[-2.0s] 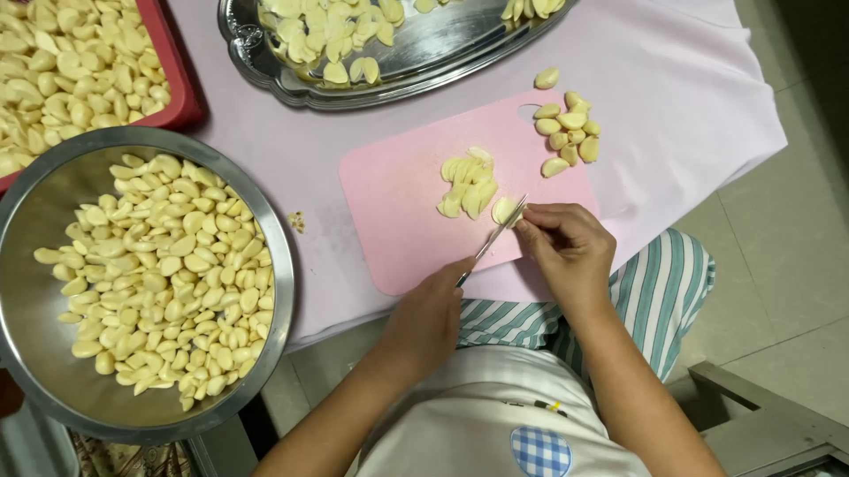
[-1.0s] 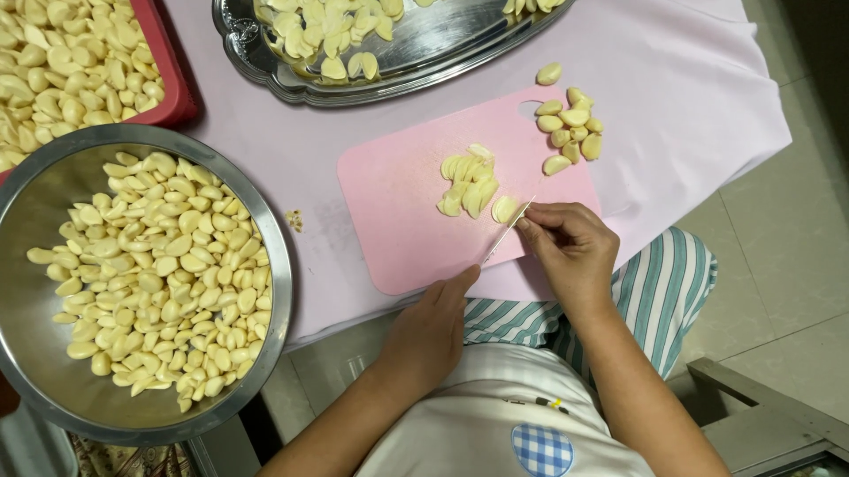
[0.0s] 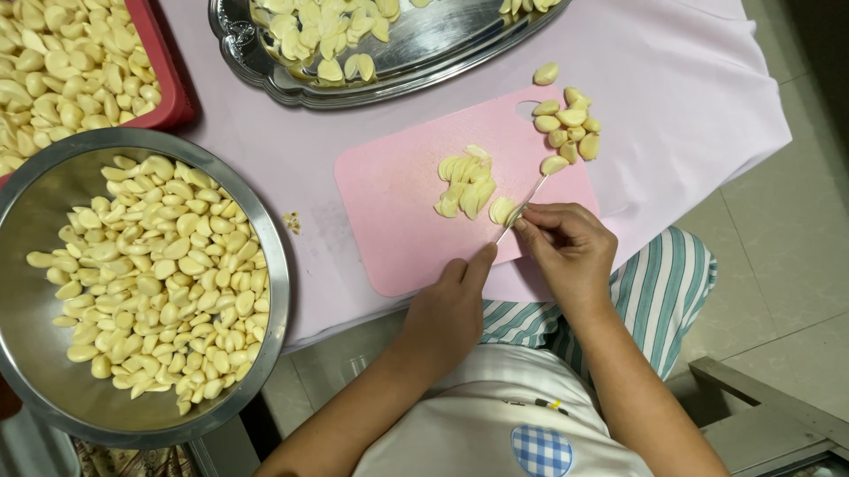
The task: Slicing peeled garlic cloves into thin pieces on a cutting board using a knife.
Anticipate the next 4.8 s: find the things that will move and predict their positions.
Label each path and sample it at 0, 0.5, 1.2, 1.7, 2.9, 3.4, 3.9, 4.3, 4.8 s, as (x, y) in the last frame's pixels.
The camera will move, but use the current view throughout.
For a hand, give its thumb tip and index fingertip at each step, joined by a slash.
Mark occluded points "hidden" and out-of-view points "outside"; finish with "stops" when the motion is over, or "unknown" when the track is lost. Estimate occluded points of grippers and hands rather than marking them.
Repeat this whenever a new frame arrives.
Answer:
small paring knife: (508, 224) (487, 244) (492, 248) (495, 244) (505, 229) (496, 238) (489, 238) (473, 247) (475, 244)
peeled garlic clove: (519, 216) (519, 216) (519, 218) (520, 216) (518, 215) (516, 218) (508, 228) (565, 119) outside
left hand: (475, 289)/(489, 248) (455, 292)/(467, 261) (455, 315)/(468, 276) (458, 306)/(473, 269) (469, 290)/(482, 255) (458, 301)/(473, 261) (458, 287)/(470, 255) (438, 287)/(450, 265) (438, 288)/(449, 262)
right hand: (518, 219)/(527, 214) (519, 220)/(527, 213) (518, 224)/(526, 217) (518, 224)/(526, 215) (515, 221)/(526, 215) (515, 220)/(524, 209) (504, 230)/(518, 219) (561, 125)/(574, 107) outside

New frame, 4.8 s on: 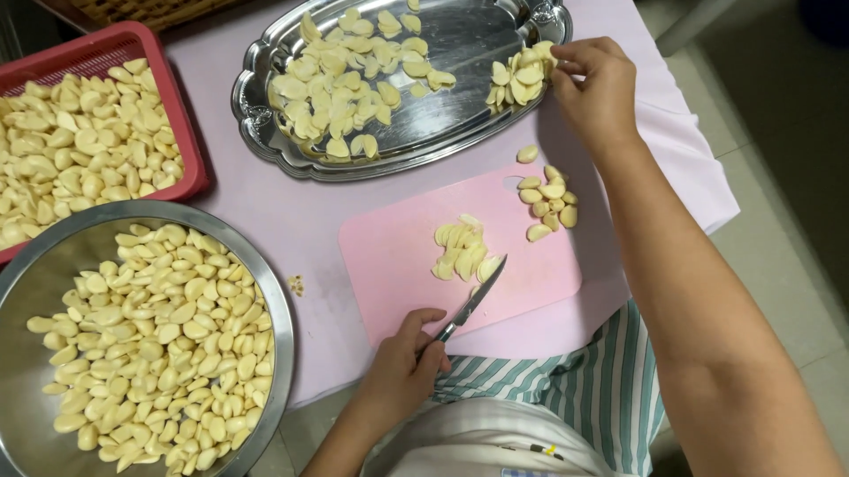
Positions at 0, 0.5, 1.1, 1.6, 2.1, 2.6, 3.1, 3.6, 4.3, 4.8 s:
small paring knife: (471, 303) (472, 313) (482, 295) (491, 298) stops
peeled garlic clove: (527, 154) (528, 153) (536, 258) (516, 279) stops
left hand: (437, 346)/(446, 320) (441, 357)/(451, 331) (453, 345)/(461, 312) (468, 341)/(475, 309) (471, 344)/(478, 310) (465, 362)/(477, 323) (461, 361)/(475, 322) (460, 366)/(471, 325) (467, 354)/(479, 315) (464, 352)/(474, 315)
right hand: (555, 69)/(552, 53) (532, 158)/(522, 146) (550, 263)/(540, 242) (520, 296)/(526, 265) (512, 290)/(521, 276) stops

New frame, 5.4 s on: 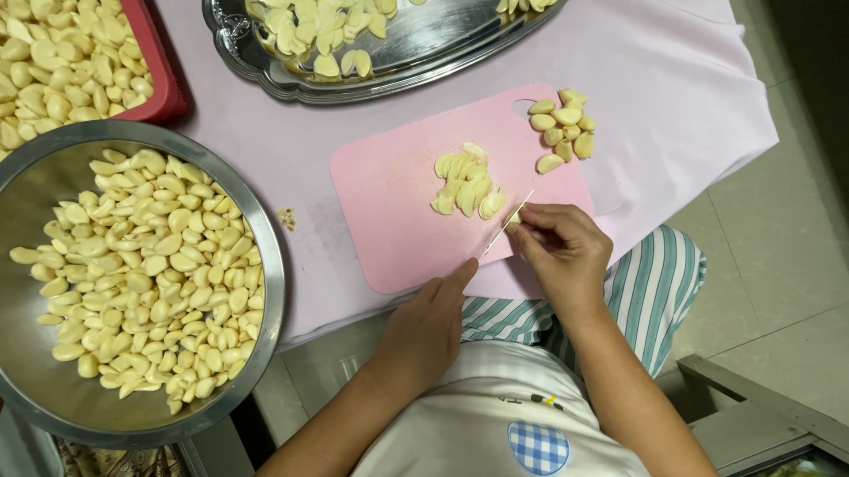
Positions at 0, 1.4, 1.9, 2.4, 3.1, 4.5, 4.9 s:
small paring knife: (495, 238) (504, 222) (499, 231) (495, 238) (500, 227) stops
left hand: (457, 305)/(469, 265) (470, 281)/(483, 246) (459, 294)/(474, 257) (454, 302)/(469, 263) (464, 291)/(476, 256) (461, 300)/(473, 261) (465, 292)/(478, 256)

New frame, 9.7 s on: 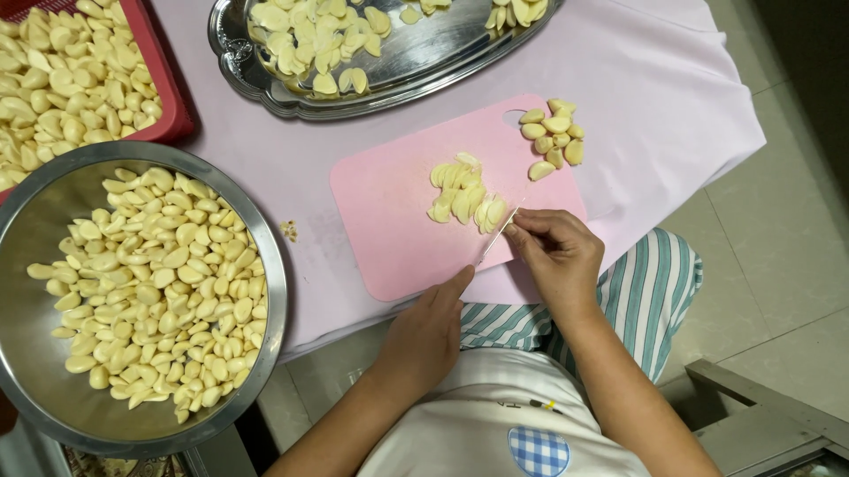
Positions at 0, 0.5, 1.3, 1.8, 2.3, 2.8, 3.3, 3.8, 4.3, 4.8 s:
small paring knife: (490, 242) (494, 236) (502, 224) (494, 241) (489, 247) (493, 241) (501, 229) (506, 222) (495, 238) (493, 244)
left hand: (457, 309)/(467, 270) (464, 297)/(475, 261) (471, 284)/(481, 250) (462, 302)/(473, 265) (455, 311)/(467, 272) (462, 303)/(475, 267) (471, 287)/(482, 253) (475, 281)/(486, 246) (464, 296)/(475, 259) (461, 304)/(471, 267)

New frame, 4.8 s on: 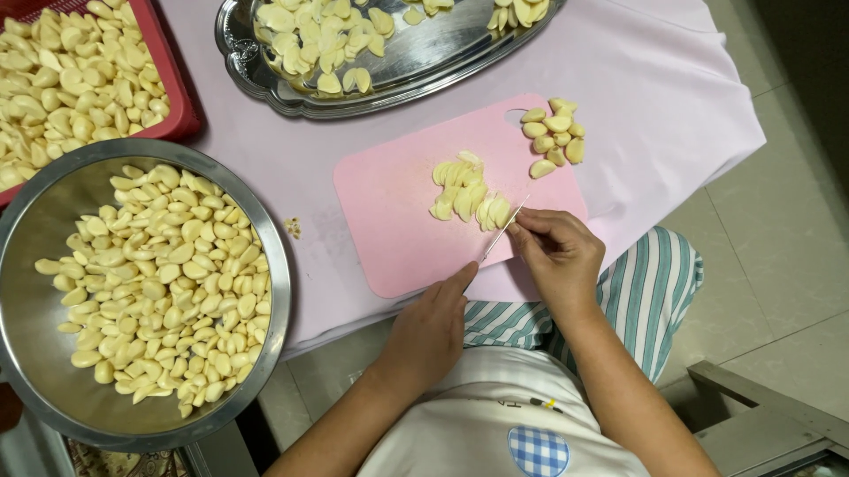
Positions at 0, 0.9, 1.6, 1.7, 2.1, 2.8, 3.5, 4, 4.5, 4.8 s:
small paring knife: (494, 241) (501, 230) (509, 218) (507, 222) (494, 231) (451, 245) (464, 252) (439, 237) (447, 238) (455, 236)
peeled garlic clove: (513, 219) (515, 213) (516, 215) (516, 218) (509, 236) outside outside stops
peeled garlic clove: (541, 168) (541, 168) (541, 168) (541, 168) (541, 168) (541, 168) (541, 168) (541, 168) (538, 179) (540, 196)
left hand: (462, 301)/(472, 264) (475, 285)/(485, 250) (479, 277)/(491, 239) (476, 282)/(487, 243) (456, 285)/(469, 252) (427, 275)/(437, 257) (431, 281)/(450, 261) (404, 277)/(419, 251) (414, 275)/(422, 249) (425, 277)/(429, 251)
right hand: (513, 224)/(519, 217) (514, 224)/(520, 217) (513, 222)/(518, 216) (513, 223)/(519, 215) (503, 232)/(513, 219) outside (602, 141)/(606, 125) (605, 160)/(610, 139) (552, 188)/(536, 171) (539, 195)/(534, 186)

